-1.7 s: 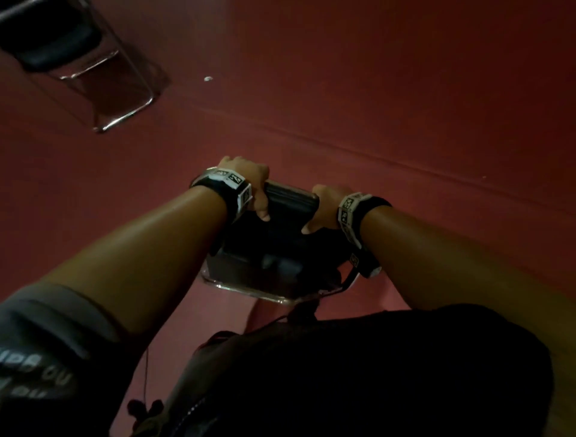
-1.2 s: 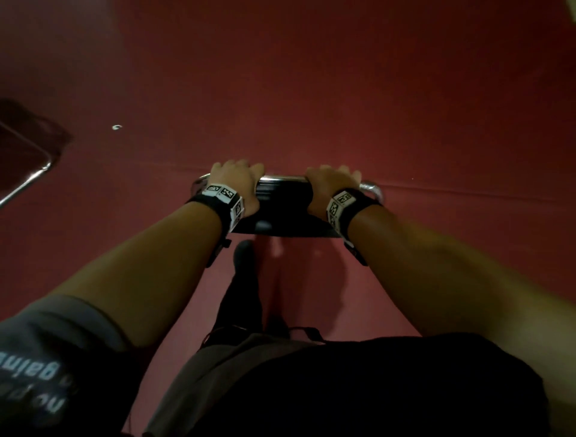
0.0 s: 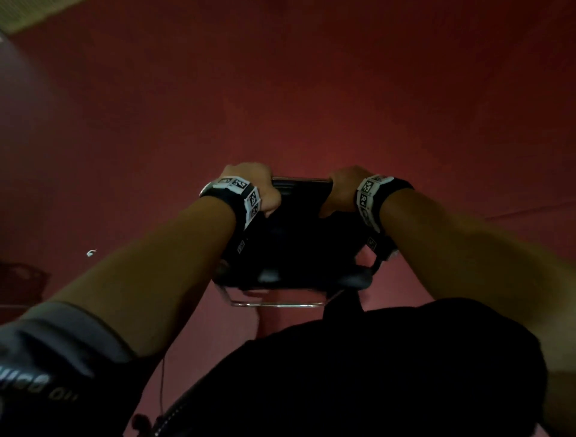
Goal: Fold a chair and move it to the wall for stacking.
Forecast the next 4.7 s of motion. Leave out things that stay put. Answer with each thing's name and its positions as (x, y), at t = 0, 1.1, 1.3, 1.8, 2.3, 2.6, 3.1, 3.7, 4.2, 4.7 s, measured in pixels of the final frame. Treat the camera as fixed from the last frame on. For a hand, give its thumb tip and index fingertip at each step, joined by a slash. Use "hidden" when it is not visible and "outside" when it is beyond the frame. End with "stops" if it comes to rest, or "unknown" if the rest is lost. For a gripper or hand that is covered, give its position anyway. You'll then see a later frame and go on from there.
black folding chair with chrome frame: (295, 243) (367, 1) outside outside outside outside outside outside outside outside
left hand: (268, 215)/(264, 202) (346, 3)/outside outside outside outside outside outside outside outside outside
right hand: (317, 218)/(332, 202) outside outside outside outside outside outside outside outside outside

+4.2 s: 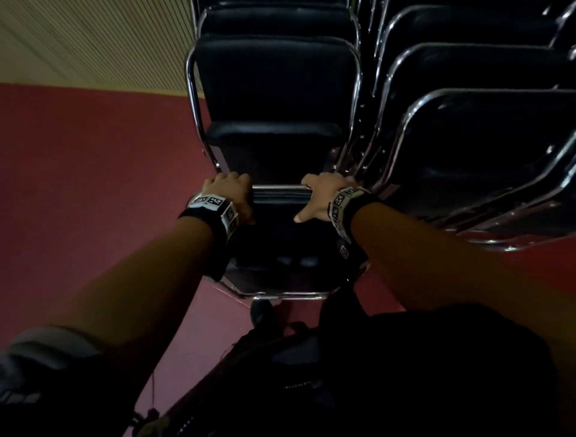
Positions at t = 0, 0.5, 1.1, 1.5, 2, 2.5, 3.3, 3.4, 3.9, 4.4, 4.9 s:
black folding chair with chrome frame: (281, 243) (292, 139) (240, 149) (172, 93) hidden hidden hidden hidden hidden hidden hidden
left hand: (255, 223)/(246, 191) (255, 121)/(242, 92) (178, 100)/(166, 97) outside outside outside outside outside outside outside outside
right hand: (293, 220)/(305, 188) (290, 120)/(296, 95) (194, 82)/(201, 85) outside/(0, 168) outside outside outside outside outside outside outside

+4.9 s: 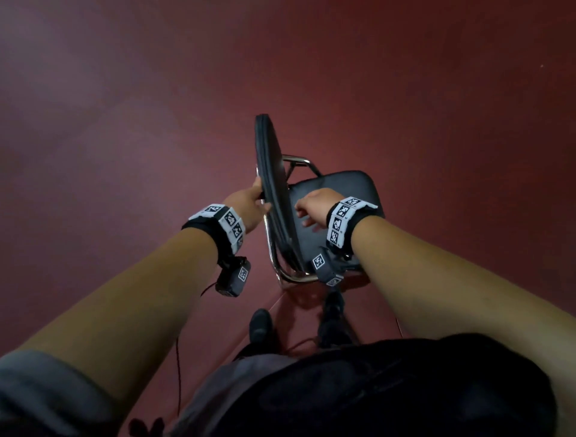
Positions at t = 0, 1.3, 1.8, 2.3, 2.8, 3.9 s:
black folding chair with chrome frame: (304, 216) (319, 216) (339, 212) (314, 212) (279, 217) (227, 210)
left hand: (269, 202)/(263, 174) (281, 228)/(270, 229) (349, 212)/(336, 203) (315, 160)/(310, 189) (244, 171)/(229, 199) (177, 181)/(150, 180)
right hand: (296, 205)/(295, 213) (350, 144)/(359, 151) (347, 159)/(353, 168) (327, 140)/(307, 170) (316, 177)/(322, 188) (204, 156)/(207, 149)

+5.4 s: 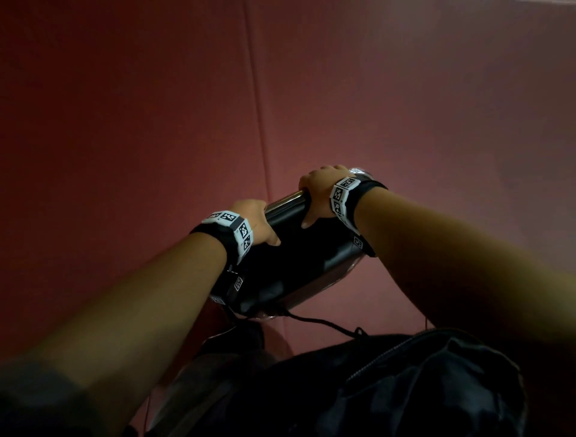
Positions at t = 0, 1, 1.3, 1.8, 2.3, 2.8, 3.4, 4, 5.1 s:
black folding chair with chrome frame: (290, 254) (149, 140) (138, 135) (109, 36) outside outside outside outside outside
left hand: (280, 243)/(269, 225) (118, 139)/(94, 141) (109, 140)/(83, 142) (77, 29)/(56, 35) outside outside outside outside outside
right hand: (299, 229)/(304, 199) (118, 114)/(108, 92) (122, 109)/(96, 92) (100, 16)/(82, 7) outside outside outside outside outside

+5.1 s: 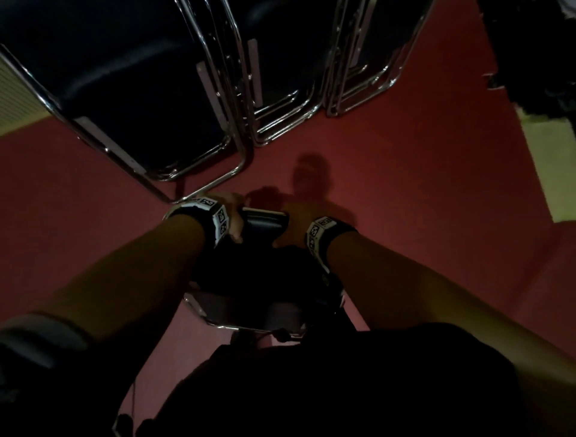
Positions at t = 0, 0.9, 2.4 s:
black folding chair with chrome frame: (263, 274) (314, 41) outside
left hand: (242, 242)/(240, 218) (299, 26)/(280, 10) outside
right hand: (273, 246)/(282, 219) (321, 14)/outside outside

